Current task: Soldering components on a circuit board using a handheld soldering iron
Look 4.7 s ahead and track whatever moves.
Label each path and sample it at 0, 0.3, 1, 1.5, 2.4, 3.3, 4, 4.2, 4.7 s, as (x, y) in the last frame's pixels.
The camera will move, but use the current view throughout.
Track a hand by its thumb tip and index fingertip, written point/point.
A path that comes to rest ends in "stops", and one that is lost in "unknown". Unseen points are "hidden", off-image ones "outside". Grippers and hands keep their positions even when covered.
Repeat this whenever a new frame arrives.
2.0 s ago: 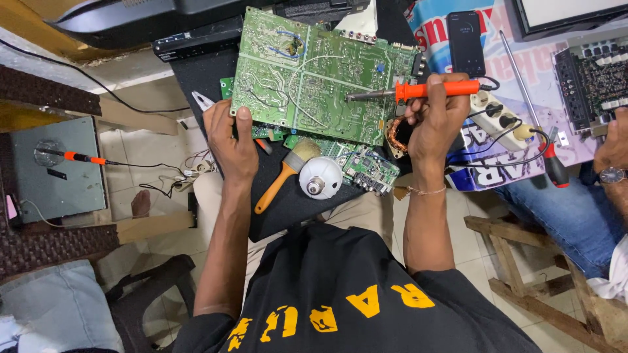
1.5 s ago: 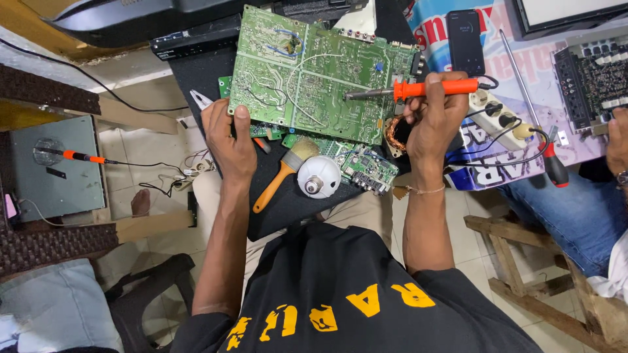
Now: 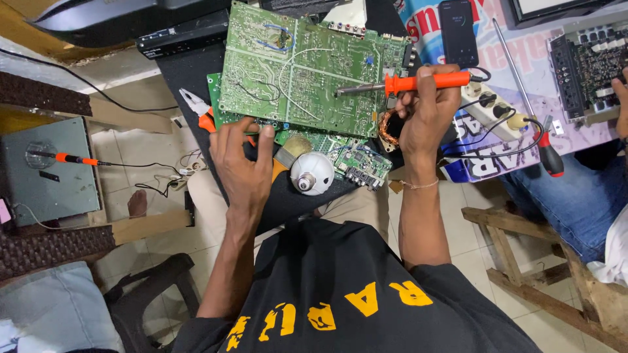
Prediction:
left hand: (268, 128)/(258, 125) (283, 130)/(260, 123) (287, 127)/(254, 117) (288, 124)/(255, 113) (284, 127)/(254, 116) (290, 121)/(280, 118) (287, 122)/(283, 114) (283, 129)/(275, 114) (301, 128)/(287, 142)

